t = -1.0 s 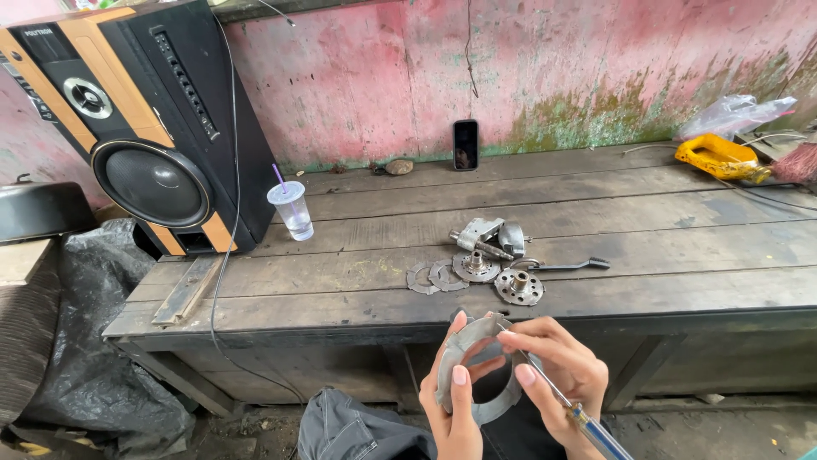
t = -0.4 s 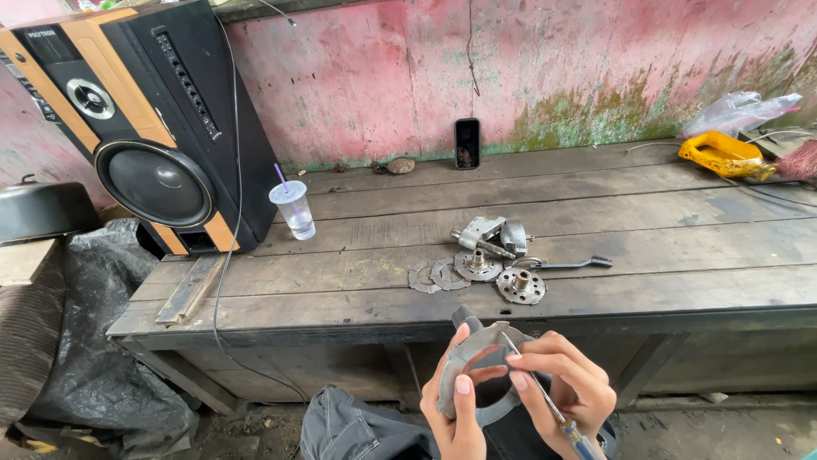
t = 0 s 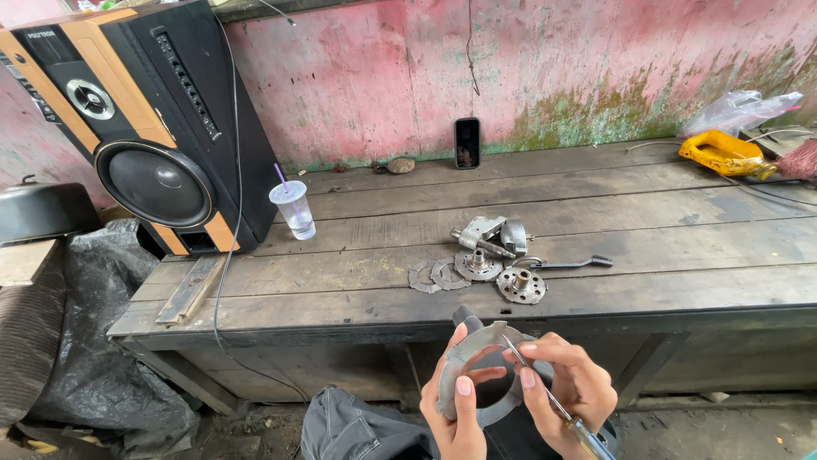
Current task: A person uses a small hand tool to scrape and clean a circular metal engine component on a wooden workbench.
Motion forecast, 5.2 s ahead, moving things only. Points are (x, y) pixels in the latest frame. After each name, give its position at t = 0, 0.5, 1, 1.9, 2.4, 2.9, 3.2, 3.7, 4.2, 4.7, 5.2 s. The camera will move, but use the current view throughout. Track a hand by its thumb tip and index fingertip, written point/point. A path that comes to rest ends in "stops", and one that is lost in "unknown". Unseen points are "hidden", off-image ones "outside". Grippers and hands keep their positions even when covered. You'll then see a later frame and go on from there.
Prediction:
grey metal ring component: (489, 372) (487, 371) (487, 373) (493, 375) (491, 380) (510, 386) (509, 383) stops
blue-handled screwdriver: (564, 413) (565, 416) (566, 410) (570, 413) (560, 412) (585, 400) (571, 418) (553, 416) (555, 412) (550, 414) (539, 402)
left hand: (462, 375)/(465, 329) (462, 376)/(468, 331) (463, 378)/(469, 331) (477, 383)/(476, 335) (478, 367)/(495, 327) (490, 368)/(506, 356) (494, 354)/(502, 370) (475, 359)/(501, 359) stops
right hand: (526, 365)/(524, 356) (531, 378)/(511, 361) (524, 362)/(520, 360) (527, 357)/(523, 358) (521, 362)/(513, 364) (562, 341)/(560, 351) (546, 366)/(543, 367) (522, 370)/(522, 373) (523, 363)/(521, 369) (518, 364)/(519, 379) (518, 368)/(518, 383)

